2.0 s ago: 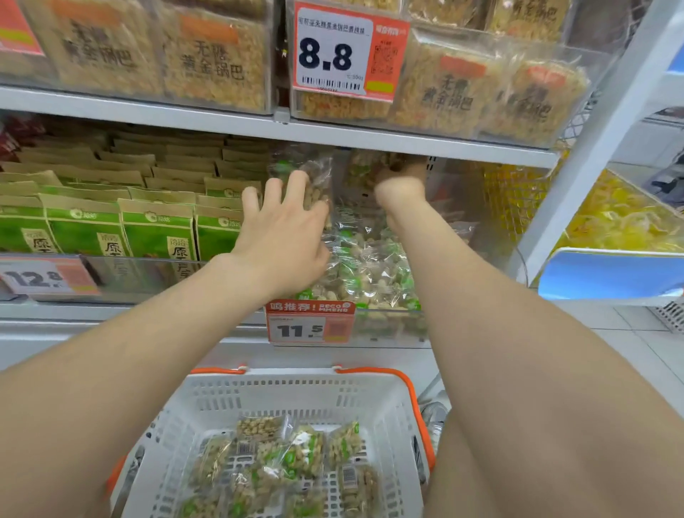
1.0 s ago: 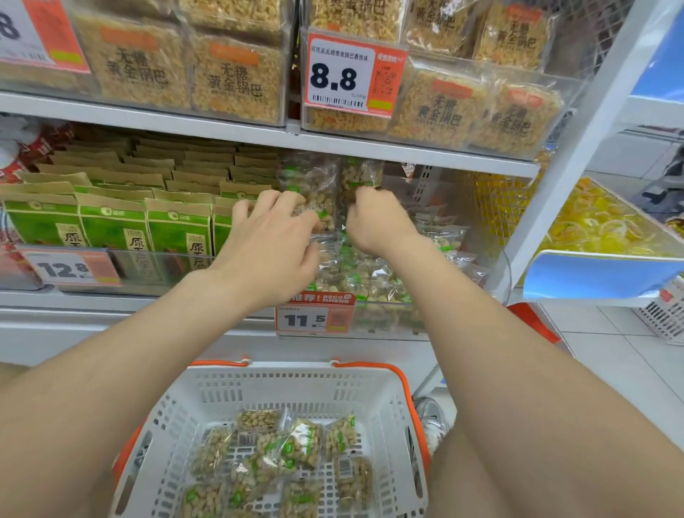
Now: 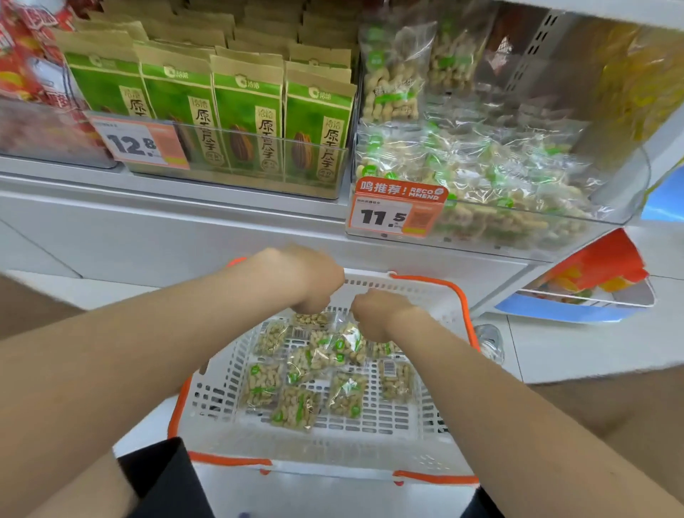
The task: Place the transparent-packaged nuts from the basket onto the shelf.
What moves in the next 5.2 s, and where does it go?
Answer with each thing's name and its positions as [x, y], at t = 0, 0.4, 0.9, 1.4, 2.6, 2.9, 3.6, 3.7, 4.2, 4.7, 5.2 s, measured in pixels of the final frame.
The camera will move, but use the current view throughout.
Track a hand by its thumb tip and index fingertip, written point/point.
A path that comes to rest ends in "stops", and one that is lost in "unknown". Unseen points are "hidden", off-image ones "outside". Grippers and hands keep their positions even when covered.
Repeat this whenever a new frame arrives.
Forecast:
clear packet of nuts: [347, 342] [332, 340] [338, 370] [346, 410] [384, 204] [469, 93] [446, 62] [448, 60] [454, 63] stops
left hand: [316, 288]/[320, 289] [299, 294]/[309, 300] [289, 287]/[303, 294] [293, 302]/[308, 309] [361, 181]/[346, 200] [392, 106]/[406, 103] [456, 151]/[424, 147] [454, 152]/[423, 147] [435, 159]/[416, 145] [320, 217]/[303, 223] [312, 289]/[321, 299]
right hand: [374, 317]/[370, 321] [348, 347]/[355, 315] [345, 376]/[337, 368] [357, 429]/[357, 416] [388, 169]/[400, 140] [485, 51]/[497, 97] [468, 66]/[468, 64] [468, 73]/[476, 66] [464, 76]/[479, 62] [369, 290]/[375, 299] [395, 321]/[391, 325]

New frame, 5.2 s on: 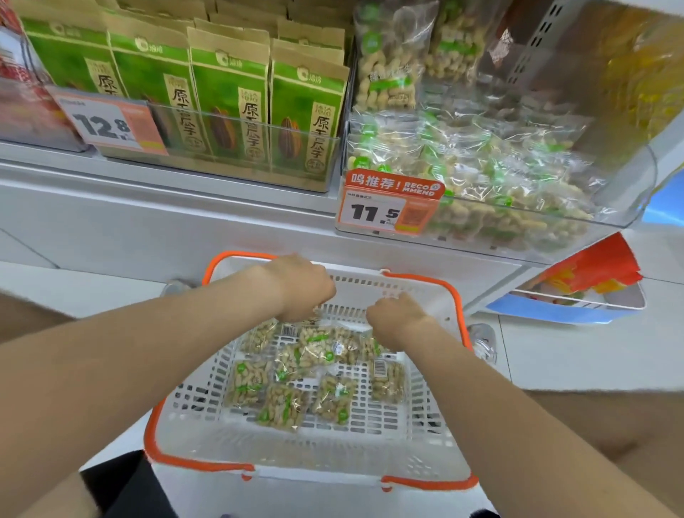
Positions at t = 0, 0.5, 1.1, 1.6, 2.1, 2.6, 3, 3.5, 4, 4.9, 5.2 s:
clear packet of nuts: [371, 344] [368, 348] [340, 342] [401, 129] [427, 82] [490, 93] [473, 61] [453, 61] stops
clear packet of nuts: [282, 407] [282, 407] [282, 407] [282, 407] [282, 407] [282, 407] [282, 407] [282, 407] [282, 407] [310, 418] [310, 420]
left hand: [300, 286]/[309, 297] [301, 299]/[312, 311] [310, 337]/[329, 308] [448, 89]/[372, 116] [475, 30]/[417, 69] [464, 142]/[422, 122] [455, 169]/[410, 137] [449, 166]/[411, 135] [422, 184]/[389, 189] [280, 411]/[302, 402] [287, 438]/[314, 403]
right hand: [385, 320]/[382, 325] [383, 357]/[370, 347] [347, 310]/[321, 315] [455, 43]/[449, 65] [474, 41]/[457, 88] [526, 49]/[524, 86] [488, 39]/[513, 55] [481, 75]/[504, 78] [452, 126]/[429, 131] [391, 349]/[375, 346] [383, 336]/[367, 331]

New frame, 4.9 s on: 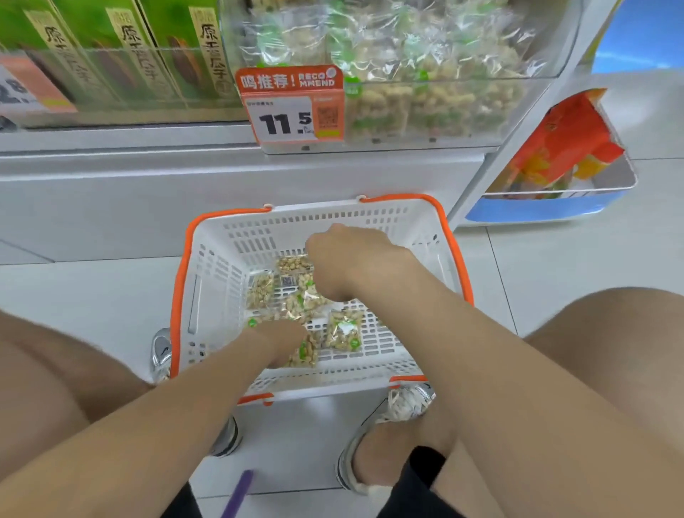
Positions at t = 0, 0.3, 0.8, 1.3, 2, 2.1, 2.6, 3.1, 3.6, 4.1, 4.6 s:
clear packet of nuts: [302, 349] [306, 352] [302, 354] [303, 368] [331, 323] [335, 302] [322, 200] outside outside outside outside
left hand: [272, 347]/[294, 337] [285, 369]/[308, 337] [292, 357]/[300, 339] [288, 364]/[312, 344] [326, 322]/[318, 315] [329, 297]/[323, 290] [303, 218]/[291, 170] [333, 15]/[335, 26] outside [320, 10]/[306, 29] [322, 8]/[307, 28]
right hand: [339, 261]/[326, 263] [332, 251]/[317, 251] [319, 258]/[306, 256] [318, 256]/[307, 250] [326, 233]/[310, 228] [338, 227]/[323, 224] [329, 198]/[370, 197] outside outside outside outside

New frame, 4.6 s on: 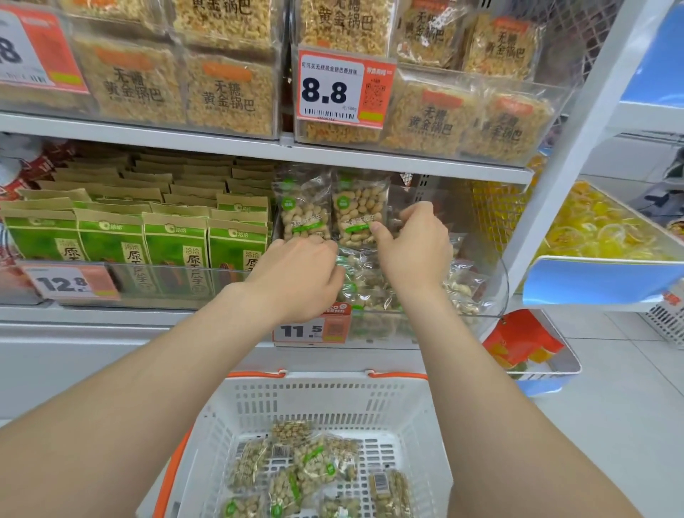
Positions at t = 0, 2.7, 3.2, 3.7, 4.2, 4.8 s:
clear packet of nuts: [290, 434] [267, 435] [308, 334] [365, 256] [414, 217] [403, 198]
left hand: [339, 263]/[325, 267] [235, 385]/[258, 377] [305, 385]/[292, 348] [378, 262]/[349, 264] [399, 262]/[385, 245] [394, 275]/[381, 275]
right hand: [380, 219]/[404, 218] [279, 419]/[266, 422] [340, 312]/[316, 339] [364, 237]/[361, 252] [434, 214]/[438, 213] [417, 197]/[423, 190]

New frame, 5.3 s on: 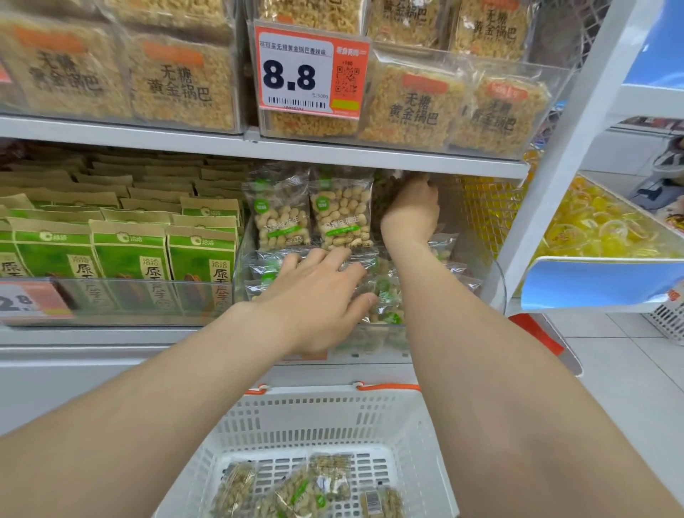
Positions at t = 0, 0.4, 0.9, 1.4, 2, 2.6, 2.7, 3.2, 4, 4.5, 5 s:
clear packet of nuts: [381, 504] [381, 504] [381, 504] [381, 504] [380, 506] [354, 475] [348, 463] [330, 414] [401, 214] [393, 204] [392, 208]
left hand: [373, 292]/[358, 275] [373, 293]/[352, 284] [367, 310]/[355, 277] [333, 467]/[325, 439] [312, 465]/[303, 472] [307, 447]/[318, 446] [292, 438]/[309, 439] [321, 417]/[281, 414] [368, 287]/[364, 282] [375, 297]/[355, 307] [371, 303]/[352, 308]
right hand: [413, 198]/[419, 183] [392, 227]/[405, 180] [403, 248]/[394, 231] [366, 425]/[360, 436] outside/[359, 517] [365, 492]/[362, 461] [351, 473]/[353, 440] [323, 422]/[330, 393] [426, 210]/[437, 216] [413, 210]/[423, 180] [400, 218]/[409, 218]

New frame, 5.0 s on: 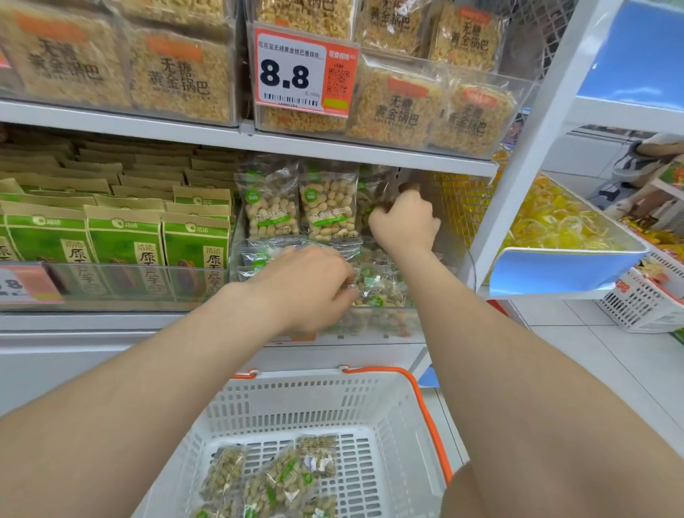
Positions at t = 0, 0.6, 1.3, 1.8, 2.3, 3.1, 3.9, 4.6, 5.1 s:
clear packet of nuts: [289, 475] [289, 475] [289, 475] [285, 477] [267, 444] [327, 315] [384, 202] [385, 199] [380, 198]
left hand: [357, 287]/[339, 292] [320, 322]/[294, 327] [233, 424]/[238, 421] unknown
right hand: [383, 211]/[392, 211] [355, 260]/[356, 279] [291, 443]/[287, 452] [264, 516]/[291, 458] [280, 420]/[277, 436] [359, 291]/[349, 307] [376, 195]/[397, 210] [364, 196]/[390, 195] [363, 210]/[408, 196]

